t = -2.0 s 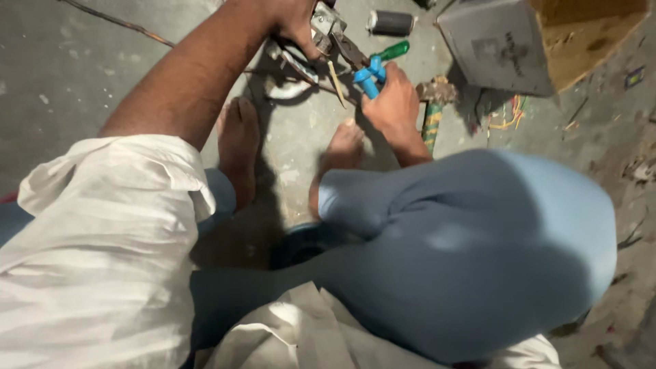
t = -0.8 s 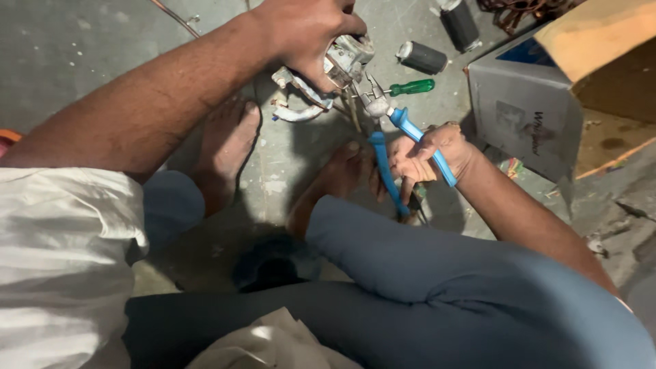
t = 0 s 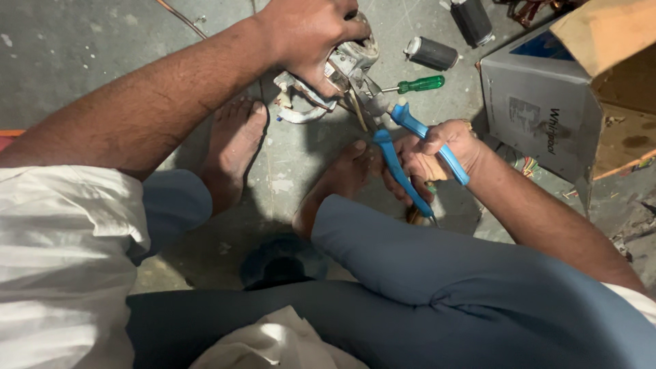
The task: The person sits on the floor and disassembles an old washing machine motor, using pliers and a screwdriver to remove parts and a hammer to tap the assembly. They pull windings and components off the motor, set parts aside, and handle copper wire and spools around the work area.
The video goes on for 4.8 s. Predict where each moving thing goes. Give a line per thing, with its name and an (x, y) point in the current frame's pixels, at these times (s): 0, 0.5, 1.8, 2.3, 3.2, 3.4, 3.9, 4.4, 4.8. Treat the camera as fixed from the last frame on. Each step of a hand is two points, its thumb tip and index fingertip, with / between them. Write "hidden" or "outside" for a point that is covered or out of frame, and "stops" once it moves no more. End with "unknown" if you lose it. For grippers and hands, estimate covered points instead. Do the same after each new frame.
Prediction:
blue-handled pliers: (396, 129) (393, 128) (381, 141) (365, 143) (451, 107) (465, 65) (434, 83) (436, 70) (440, 63)
metal washing machine motor: (336, 69) (339, 69) (336, 74) (340, 67) (352, 42) (351, 38) (349, 34) (354, 34) (356, 33)
left hand: (330, 89)/(359, 32) (334, 88)/(362, 30) (325, 97)/(365, 50) (328, 91)/(368, 36) (349, 63)/(371, 8) (346, 67)/outside (342, 67)/outside (345, 65)/outside (348, 63)/outside
right hand: (435, 143)/(387, 175) (434, 140)/(378, 162) (408, 163)/(372, 172) (376, 171)/(353, 172) (477, 144)/(418, 129) (470, 110)/(447, 97) (444, 121)/(442, 76) (453, 100)/(450, 72) (463, 92)/(466, 66)

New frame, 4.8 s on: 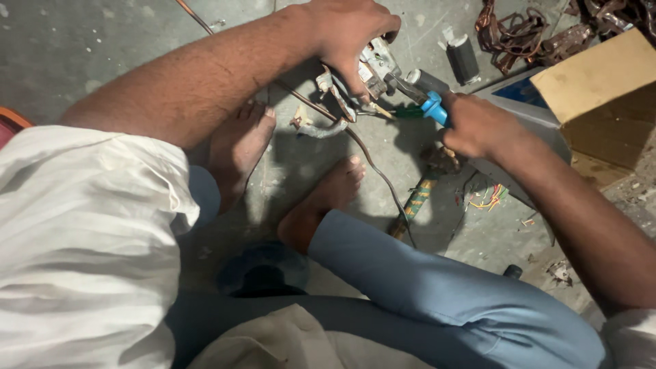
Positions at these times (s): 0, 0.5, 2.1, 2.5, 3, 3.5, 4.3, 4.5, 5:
blue-handled pliers: (430, 105) (430, 106) (433, 103) (440, 95) (455, 77) (466, 138) (397, 174) stops
green-handled screwdriver: (400, 112) (400, 112) (400, 112) (400, 112) (400, 112) (400, 112) (438, 109) (490, 137) (445, 92)
metal washing machine motor: (365, 72) (367, 71) hidden (373, 64) (380, 64) (376, 65) (374, 69) (375, 70) (373, 93)
right hand: (449, 132)/(452, 109) (448, 132)/(448, 118) (437, 119)/(444, 111) (440, 114)/(454, 107) (463, 103)/(468, 91) (453, 151)/(461, 151) (451, 137)/(461, 112) (522, 134)/(525, 129) (517, 109)/(516, 101)

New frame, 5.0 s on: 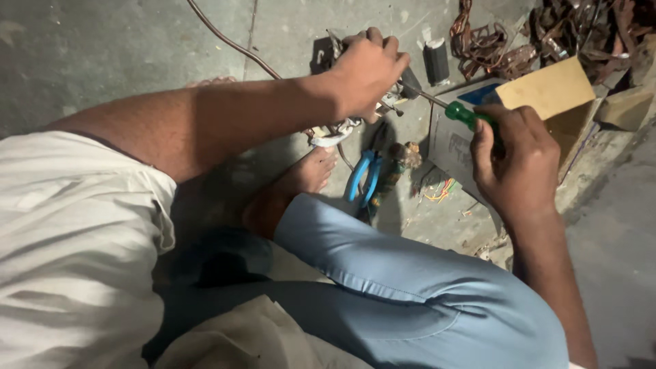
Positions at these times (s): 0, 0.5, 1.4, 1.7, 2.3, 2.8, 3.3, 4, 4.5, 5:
green-handled screwdriver: (456, 111) (440, 131) (435, 138) (407, 145) (419, 155) (422, 152) (417, 148) (438, 151) (424, 142) (434, 139)
left hand: (366, 115)/(391, 54) (363, 114)/(389, 53) (362, 113)/(389, 51) (362, 112)/(385, 52) (367, 114)/(380, 59) stops
right hand: (480, 120)/(480, 114) (463, 145)/(464, 139) (440, 146)/(442, 140) (401, 154)/(395, 130) (399, 148)/(402, 123) (419, 163)/(409, 121) (413, 154)/(413, 129) (431, 136)/(427, 120) (411, 127)/(432, 117) (422, 135)/(434, 112)

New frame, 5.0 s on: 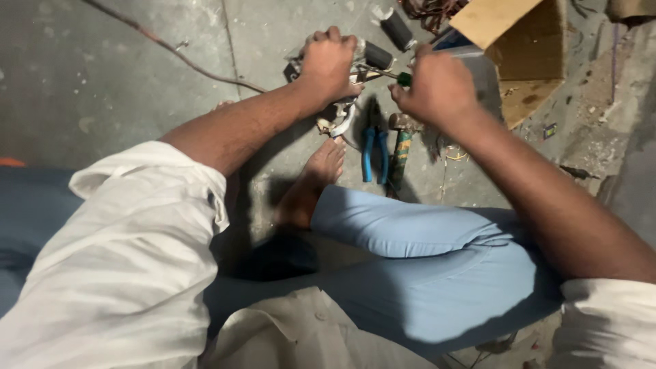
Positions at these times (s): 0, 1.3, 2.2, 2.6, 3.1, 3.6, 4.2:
green-handled screwdriver: (402, 78) (392, 85) (394, 79) (379, 77) (399, 88) stops
right hand: (406, 89)/(409, 65) (396, 99)/(396, 83) (398, 91)/(399, 77) (396, 87)/(394, 77) (397, 98)/(405, 87) (399, 93)/(397, 82) (400, 98)/(417, 101)

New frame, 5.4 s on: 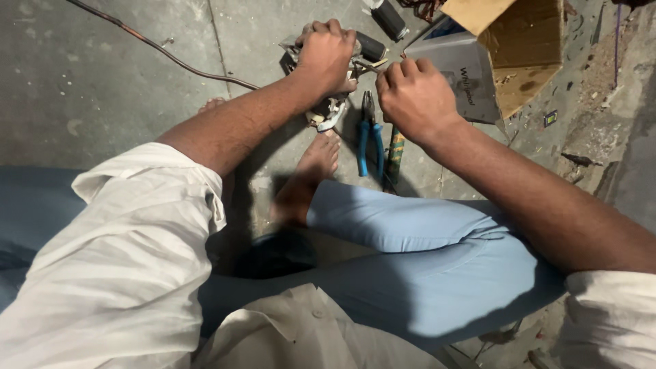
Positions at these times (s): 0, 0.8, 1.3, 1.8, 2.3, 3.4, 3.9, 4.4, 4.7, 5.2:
green-handled screwdriver: (379, 72) (393, 70) (377, 68) (389, 81) (386, 73) (390, 81) (392, 81) (380, 69) (393, 86) (382, 65)
right hand: (394, 90)/(394, 75) (398, 92)/(403, 59) (394, 102)/(388, 79) (389, 84)/(390, 92) (399, 92)/(395, 67) (390, 95)/(385, 76) (391, 76)/(388, 79) (393, 98)/(391, 73) (397, 85)/(388, 89) (395, 86)/(386, 59)

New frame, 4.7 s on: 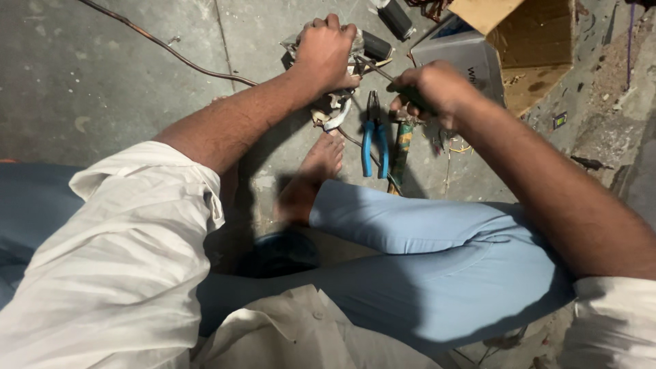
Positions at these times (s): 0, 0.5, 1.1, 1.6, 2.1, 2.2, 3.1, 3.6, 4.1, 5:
green-handled screwdriver: (400, 86) (388, 64) (399, 80) (392, 79) (385, 74) (401, 76) (390, 80) (377, 78) (405, 83) (397, 85)
right hand: (403, 86)/(394, 90) (402, 86)/(393, 58) (401, 84)/(394, 79) (396, 90)/(392, 78) (397, 94)/(399, 81) (403, 87)/(418, 74) (390, 86)/(395, 85) (387, 104)/(393, 98) (403, 76)/(399, 73) (395, 80)/(391, 82)

